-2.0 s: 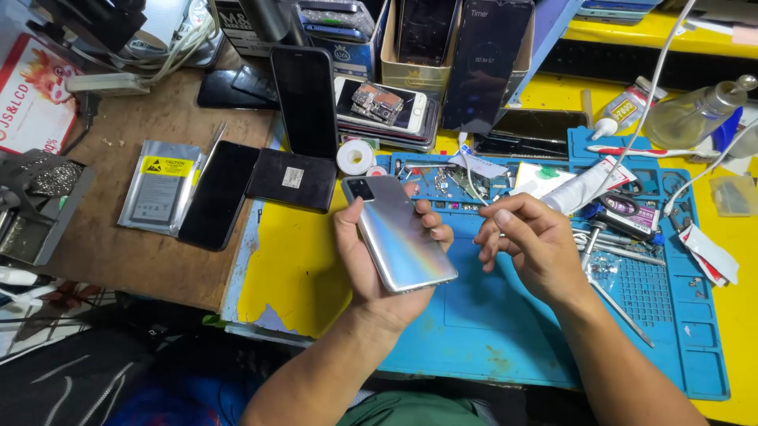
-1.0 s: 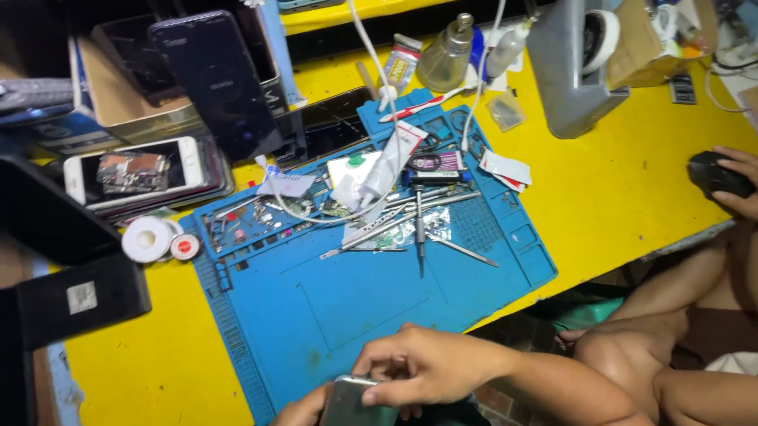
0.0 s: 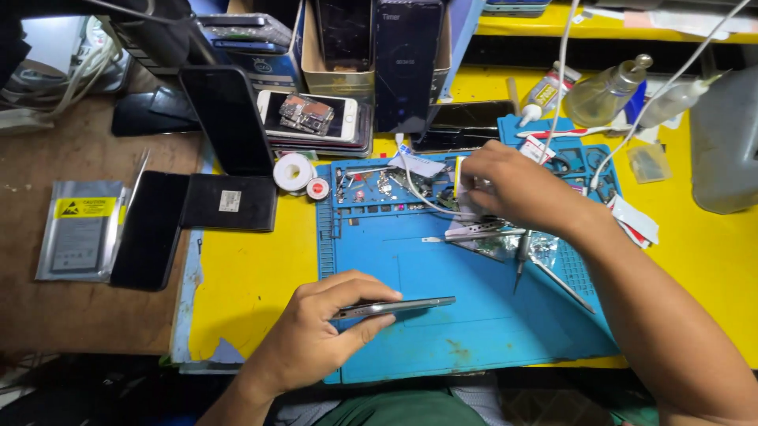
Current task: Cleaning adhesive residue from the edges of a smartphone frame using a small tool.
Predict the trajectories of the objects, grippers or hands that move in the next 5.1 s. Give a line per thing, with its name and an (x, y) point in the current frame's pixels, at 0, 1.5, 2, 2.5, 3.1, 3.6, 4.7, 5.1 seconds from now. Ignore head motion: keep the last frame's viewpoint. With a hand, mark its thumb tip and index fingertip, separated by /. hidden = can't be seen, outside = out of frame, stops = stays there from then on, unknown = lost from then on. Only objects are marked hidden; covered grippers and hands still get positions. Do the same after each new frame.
silver smartphone: (388, 308) (451, 319) (480, 299) (478, 261) (499, 269) (509, 263) (522, 274) (527, 276)
thin white plastic pry card: (468, 195) (499, 333) (511, 319) (542, 275) (549, 283) (561, 273) (553, 275) (551, 274)
left hand: (392, 321)/(398, 298) (447, 320)/(463, 312) (466, 304)/(470, 307) (495, 287)/(487, 258) (515, 293)/(504, 267) (520, 285)/(511, 259) (541, 293)/(524, 268) (543, 297)/(522, 273)
right hand: (473, 196)/(468, 194) (506, 321)/(477, 313) (520, 302)/(496, 293) (542, 269)/(528, 258) (565, 272)/(538, 265) (562, 266)/(549, 259) (564, 269)/(548, 258) (569, 273)/(549, 261)

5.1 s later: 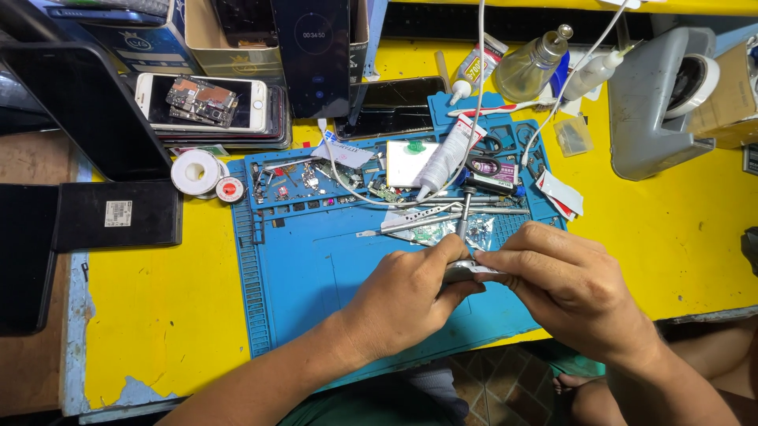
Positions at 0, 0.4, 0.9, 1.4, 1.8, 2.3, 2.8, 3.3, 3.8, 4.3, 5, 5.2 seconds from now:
silver smartphone: (462, 271) (469, 274) (468, 316) (452, 338) (452, 341) (486, 322) (462, 298) (342, 315) (355, 327) (360, 342) (360, 344) (361, 352)
thin white plastic pry card: (483, 269) (493, 274) (490, 324) (491, 379) (493, 384) (490, 338) (527, 299) (418, 318) (421, 326) (412, 338) (408, 342) (403, 349)
left hand: (478, 291)/(457, 268) (479, 291)/(462, 268) (465, 314)/(467, 303) (464, 350)/(471, 339) (474, 344)/(475, 340) (474, 315)/(473, 316) (420, 314)/(434, 304) (338, 330)/(335, 313) (350, 342)/(346, 324) (367, 352)/(358, 336) (370, 356)/(363, 340) (376, 356)/(367, 345)
right hand: (500, 268)/(480, 258) (500, 268)/(484, 260) (505, 323)/(489, 297) (497, 375)/(489, 357) (510, 386)/(491, 361) (514, 337)/(499, 317) (522, 310)/(520, 294) (417, 329)/(415, 316) (424, 326)/(417, 315) (417, 336)/(411, 325) (413, 335)/(407, 328) (407, 340)/(401, 335)

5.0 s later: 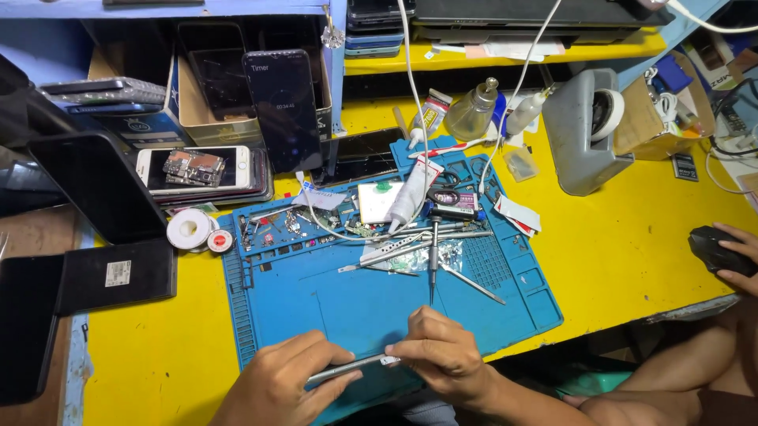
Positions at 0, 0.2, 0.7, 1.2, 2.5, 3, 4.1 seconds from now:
silver smartphone: (347, 368) (347, 374) (347, 370) (344, 371) (331, 356) (347, 371) (357, 375)
thin white plastic pry card: (390, 360) (385, 365) (379, 359) (371, 361) (381, 349) (373, 377) (365, 384)
left hand: (357, 378)/(349, 364) (362, 377)/(353, 367) (363, 377)/(351, 369) (361, 376)/(349, 369) (320, 338)/(344, 349) (345, 353)/(341, 378) (350, 348)/(357, 379)
right hand: (395, 352)/(387, 346) (388, 358)/(382, 351) (385, 359)/(375, 349) (379, 359)/(367, 352) (379, 360)/(374, 347) (382, 366)/(366, 360) (373, 379)/(365, 368)

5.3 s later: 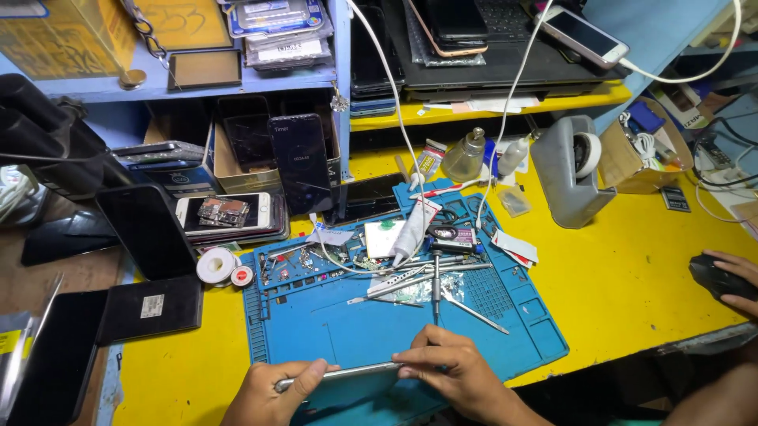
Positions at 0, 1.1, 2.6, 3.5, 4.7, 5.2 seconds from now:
silver smartphone: (343, 383) (286, 385) (302, 394) (302, 402) (340, 377) (316, 373)
thin white plastic pry card: hidden (368, 424) outside outside hidden hidden
left hand: (321, 364)/(336, 369) (202, 381)/(259, 321) (268, 401)/(277, 363) (285, 414)/(280, 375) (312, 407)/(293, 374) (330, 389)/(314, 369)
right hand: (402, 375)/(389, 355) (365, 424)/outside (364, 425)/outside outside (367, 397)/(362, 396) (338, 387)/(322, 362)

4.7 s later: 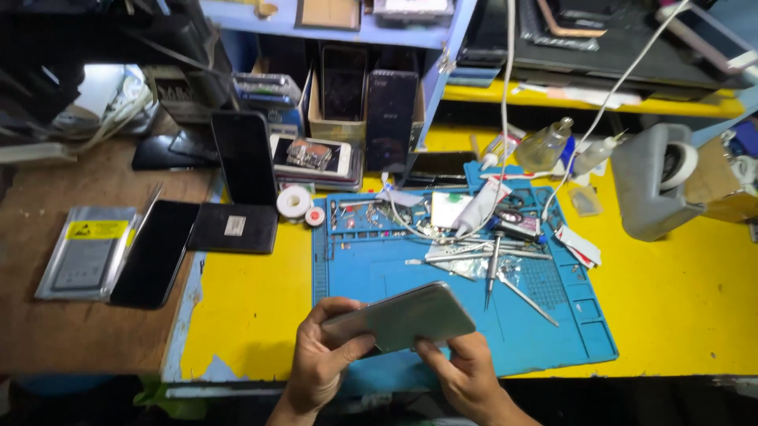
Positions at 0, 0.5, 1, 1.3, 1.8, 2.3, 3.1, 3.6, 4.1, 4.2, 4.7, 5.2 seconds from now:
silver smartphone: (399, 319) (391, 303) (381, 310) (389, 305) (395, 295) stops
thin white plastic pry card: hidden hidden hidden hidden (410, 336) (416, 341) (412, 342) (405, 348) (431, 317) (438, 318) stops
left hand: (371, 339)/(357, 307) (398, 321)/(394, 296) (416, 331)/(380, 316) (421, 320)/(392, 320) (421, 307)/(401, 310) (419, 312)/(406, 308) (415, 311)/(402, 306) stops
right hand: (422, 342)/(415, 341) (402, 324)/(393, 298) (409, 322)/(394, 299) (418, 323)/(406, 308) (434, 331)/(429, 319) (435, 328)/(437, 318) (428, 327)/(427, 315) (428, 325)/(419, 315) (437, 294)/(436, 277) (449, 275)/(448, 264) (523, 242)/(523, 238) (466, 260)/(458, 249)

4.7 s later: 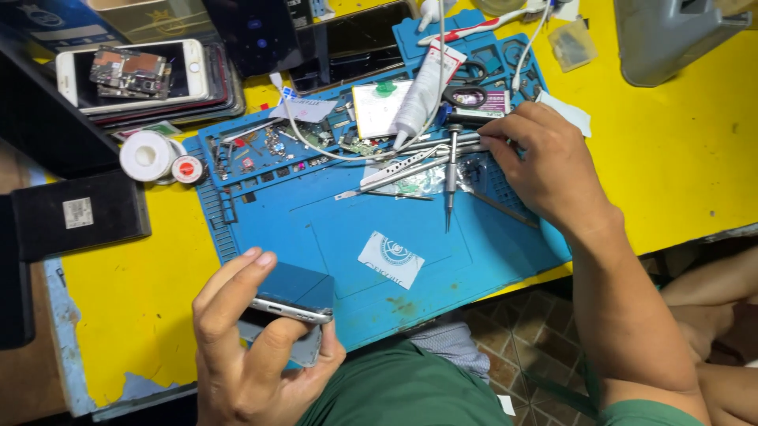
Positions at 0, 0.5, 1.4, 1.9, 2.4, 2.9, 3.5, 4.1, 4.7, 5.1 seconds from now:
silver smartphone: (290, 296) (293, 296) (292, 298) (298, 291) (300, 291) stops
metal craft knife: (400, 172) (391, 178) (428, 251) (378, 297) (370, 287) stops
left hand: (319, 311)/(299, 323) (322, 306)/(301, 320) (319, 306)/(304, 318) (328, 306)/(308, 312) (327, 308)/(313, 310) stops
right hand: (483, 141)/(484, 134) (410, 183)/(398, 170) (443, 280)/(428, 242) (416, 302)/(386, 285) (405, 288)/(374, 278) (409, 276)/(371, 274) stops

